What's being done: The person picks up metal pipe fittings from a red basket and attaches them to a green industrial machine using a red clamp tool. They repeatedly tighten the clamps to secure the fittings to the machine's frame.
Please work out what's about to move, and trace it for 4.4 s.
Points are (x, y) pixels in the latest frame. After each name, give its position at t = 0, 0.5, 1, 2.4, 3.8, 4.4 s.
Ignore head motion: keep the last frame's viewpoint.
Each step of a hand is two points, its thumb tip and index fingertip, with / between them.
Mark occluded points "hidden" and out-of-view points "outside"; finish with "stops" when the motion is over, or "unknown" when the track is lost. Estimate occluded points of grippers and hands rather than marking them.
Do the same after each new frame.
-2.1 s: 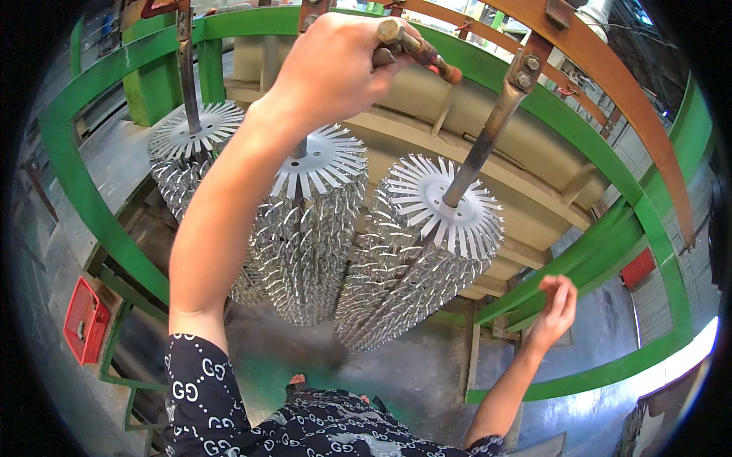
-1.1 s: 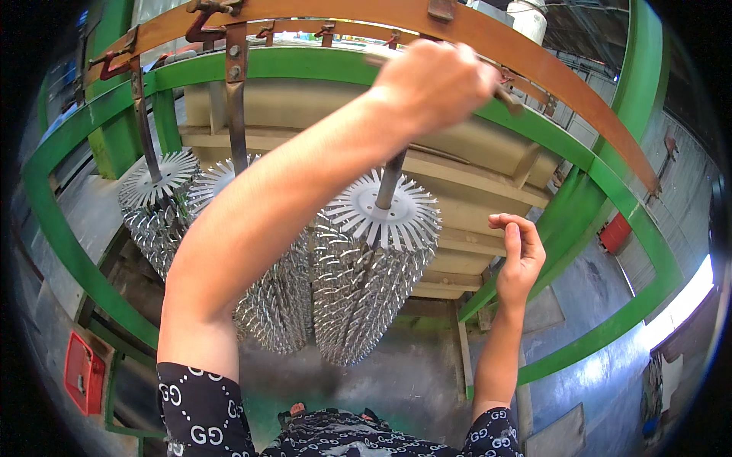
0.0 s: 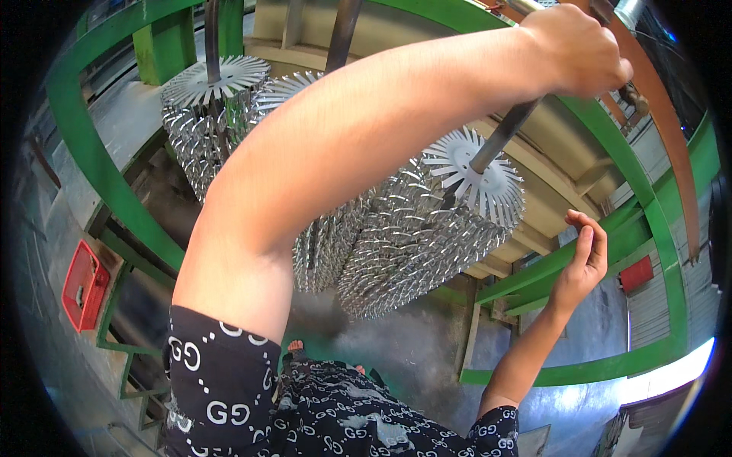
red metal C-clamp: (627, 91) hidden hidden (560, 30) (547, 17) (558, 21)
right hand: (587, 230)/(578, 218) (587, 204)/(576, 191) (576, 199)/(567, 192) (591, 44)/(593, 30) (559, 31)/(572, 22) (574, 31)/(580, 22)

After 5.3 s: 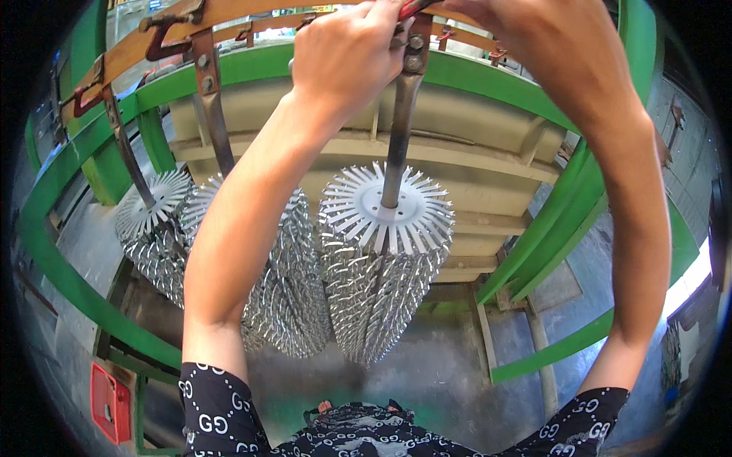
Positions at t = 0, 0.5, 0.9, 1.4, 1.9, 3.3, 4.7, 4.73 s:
right hand: (464, 1)/outside outside outside (456, 1)/outside outside outside stops

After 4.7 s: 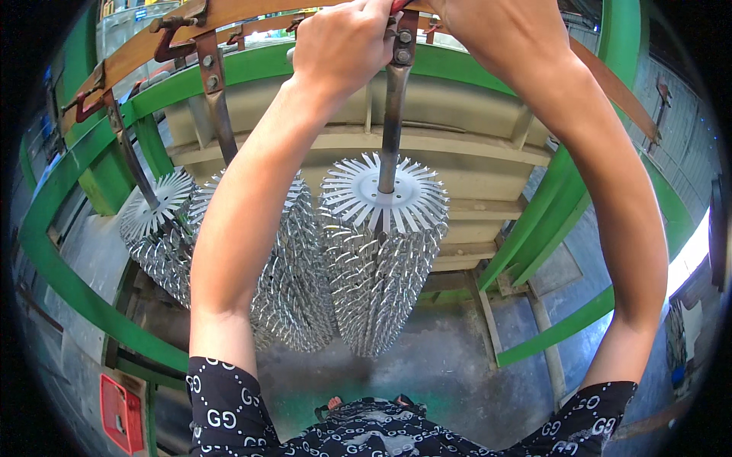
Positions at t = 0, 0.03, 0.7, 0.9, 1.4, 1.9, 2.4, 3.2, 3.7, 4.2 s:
red metal C-clamp: hidden hidden hidden hidden outside outside (405, 0) (395, 7) stops

